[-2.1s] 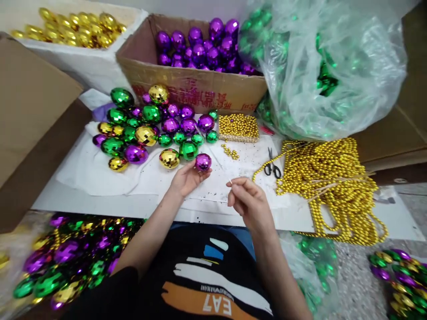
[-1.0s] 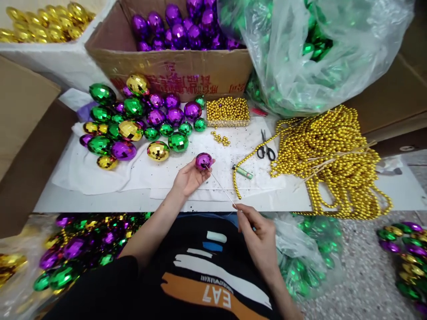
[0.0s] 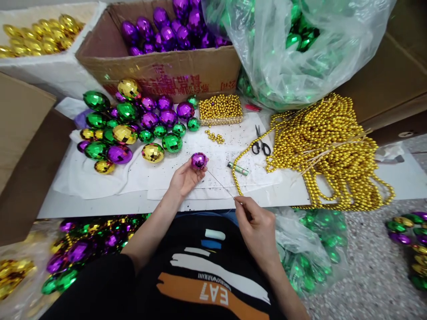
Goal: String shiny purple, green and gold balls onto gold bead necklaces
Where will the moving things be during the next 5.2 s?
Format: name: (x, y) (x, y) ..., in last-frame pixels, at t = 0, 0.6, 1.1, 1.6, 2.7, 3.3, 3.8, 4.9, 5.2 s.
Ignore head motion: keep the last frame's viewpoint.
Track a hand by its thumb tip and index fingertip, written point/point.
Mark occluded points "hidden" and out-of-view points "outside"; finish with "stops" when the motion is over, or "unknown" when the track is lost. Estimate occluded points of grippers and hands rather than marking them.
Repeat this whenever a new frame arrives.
small purple faceted ball: (199, 161) (205, 165) (200, 164) (203, 165) (200, 167) (219, 169) (221, 165) (215, 168) (223, 168)
long threading needle: (222, 185) (222, 184) (216, 181) (209, 173) (204, 172) (212, 161) (211, 148) (208, 162) (220, 148)
tiny gold bead: hidden hidden hidden hidden hidden hidden (207, 133) (202, 157) (222, 159)
left hand: (192, 159)/(203, 155) (200, 166)/(202, 158) (196, 163)/(198, 157) (196, 161)/(205, 162) (192, 162)/(202, 163) (203, 158)/(214, 153) (206, 134)/(210, 131) (204, 150)/(207, 149) (185, 133)/(186, 128)
right hand: (238, 202)/(232, 201) (232, 196)/(229, 197) (226, 191)/(226, 192) (222, 182)/(217, 176) (208, 177)/(202, 172) (224, 177)/(227, 179) (226, 173)/(228, 177) (219, 176)/(222, 179) (221, 177)/(226, 180)

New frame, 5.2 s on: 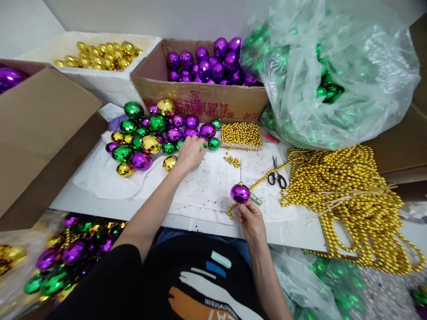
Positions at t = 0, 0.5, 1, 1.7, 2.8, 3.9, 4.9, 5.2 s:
small purple faceted ball: (240, 194) (236, 194) (227, 202) (227, 210) (224, 205) (239, 211) hidden hidden
green faceted ball: (202, 145) (211, 151) (200, 174) (198, 174) (208, 185) (215, 183) (212, 183) (218, 182)
long threading needle: (240, 173) (234, 175) (217, 186) (213, 192) (214, 195) (232, 194) (224, 195) (225, 192)
tiny gold bead: (240, 184) (235, 184) (221, 193) (219, 202) (215, 196) hidden hidden hidden
left hand: (208, 152)/(210, 148) (208, 153)/(208, 143) (193, 171)/(200, 171) (191, 170)/(199, 170) (199, 180)/(207, 176) (207, 175)/(218, 181) (207, 177)/(220, 182) (212, 175)/(223, 179)
right hand: (238, 203)/(241, 206) (236, 205)/(238, 207) (230, 214)/(231, 215) (232, 222)/(232, 223) (226, 214)/(227, 215) (244, 201)/(242, 200) (228, 200)/(221, 196) (230, 194)/(226, 194)

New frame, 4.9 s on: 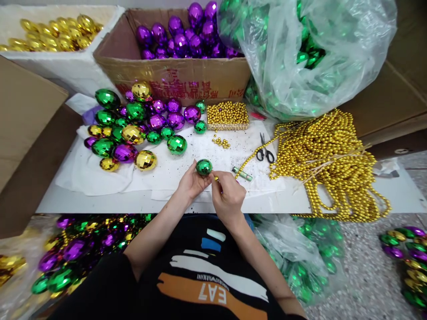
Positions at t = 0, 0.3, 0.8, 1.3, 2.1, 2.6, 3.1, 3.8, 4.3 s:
small purple faceted ball: hidden hidden (202, 167) (205, 176) (214, 177) stops
green faceted ball: (204, 168) (208, 166) (191, 158) (201, 188) (225, 186) stops
long threading needle: (211, 173) (214, 171) (162, 103) (178, 146) (229, 149) (227, 154) (222, 157) (218, 165) (223, 149)
tiny gold bead: hidden hidden hidden hidden (217, 138) (208, 143) (200, 148) (210, 158) (221, 169)
left hand: (196, 161)/(209, 164) (201, 158)/(212, 160) (176, 111)/(192, 107) (172, 130)/(185, 130) (214, 146)/(219, 141) (207, 142)/(207, 140) (197, 148)/(200, 146) (214, 160)/(215, 153) unknown
right hand: (216, 177)/(208, 175) (218, 172)/(214, 174) (208, 151)/(204, 141) (200, 166)/(202, 170) (236, 161)/(236, 166) (247, 159)/(245, 163) (244, 164)/(244, 168) (221, 169)/(223, 170) (218, 176)/(224, 173)

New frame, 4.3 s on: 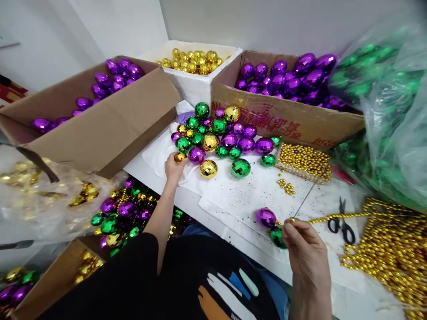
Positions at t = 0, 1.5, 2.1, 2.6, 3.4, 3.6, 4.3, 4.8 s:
gold faceted ball: hidden (243, 187) (262, 203) (260, 203) (250, 199) (251, 199) (249, 200) (255, 202)
long threading needle: (304, 200) (268, 228) (273, 226) (293, 229) (308, 241) (304, 238) (280, 224) (286, 184)
tiny gold bead: (292, 220) (282, 258) (281, 239) hidden hidden hidden hidden hidden
right hand: (287, 226)/(291, 225) (285, 263)/(280, 255) (278, 245)/(276, 239) (315, 244)/(310, 244) (324, 265)/(342, 267) (317, 258)/(332, 259) (278, 233)/(280, 230) (276, 227)/(273, 221)

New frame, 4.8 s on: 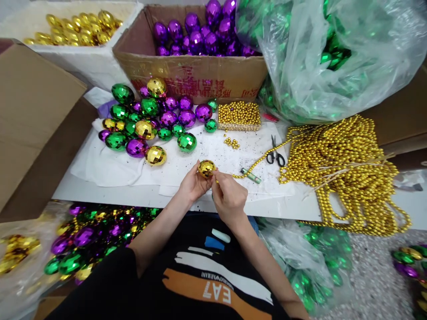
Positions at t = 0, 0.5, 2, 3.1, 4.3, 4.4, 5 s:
gold faceted ball: (206, 169) (222, 158) (239, 179) (239, 179) (213, 164) (217, 162) (205, 154)
long threading needle: (203, 140) (190, 95) (230, 159) (230, 161) (204, 89) (225, 80) (353, 16)
left hand: (201, 161)/(212, 163) (216, 120)/(224, 121) (215, 140)/(215, 138) (211, 139)/(211, 137) (217, 150)/(222, 135) (230, 170)/(234, 152) (215, 157)/(213, 151)
right hand: (217, 180)/(212, 177) (231, 158)/(231, 149) (247, 177)/(243, 183) (243, 179)/(240, 185) (221, 139)/(219, 145) (225, 126)/(223, 133) (304, 61)/(302, 83)

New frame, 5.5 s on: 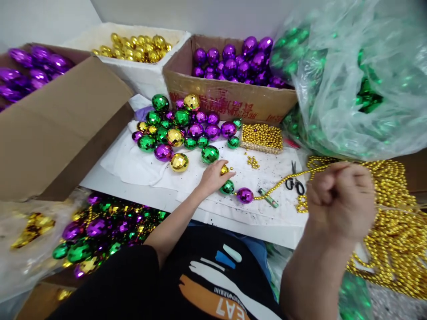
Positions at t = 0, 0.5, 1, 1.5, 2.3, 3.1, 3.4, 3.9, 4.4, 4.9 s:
large purple faceted ball: (212, 132) (212, 132) (212, 132) (212, 132) (214, 130) (212, 147) (213, 173) (211, 173) (210, 175) (210, 176)
long threading needle: (280, 149) (236, 164) (258, 174) (257, 181) (257, 182) (271, 175) (259, 180) (237, 187) (233, 191) (233, 191)
tiny gold bead: (232, 169) hidden hidden hidden hidden hidden hidden (247, 175) stops
left hand: (234, 172)/(230, 164) (246, 231)/(258, 236) (224, 185)/(226, 187) (207, 163)/(205, 165) (217, 136)/(212, 124) (207, 142)/(211, 136) (206, 167)/(216, 165) (200, 166)/(218, 169) (199, 168)/(218, 172) (200, 169)/(217, 173)
right hand: (341, 167)/(336, 171) (240, 190)/(237, 193) (257, 191)/(254, 192) (266, 195)/(263, 194) (260, 198)/(260, 198) (293, 191)/(295, 196) (294, 188)/(297, 193) (266, 202)/(264, 198) (248, 203)/(246, 198) (248, 205)/(246, 200)

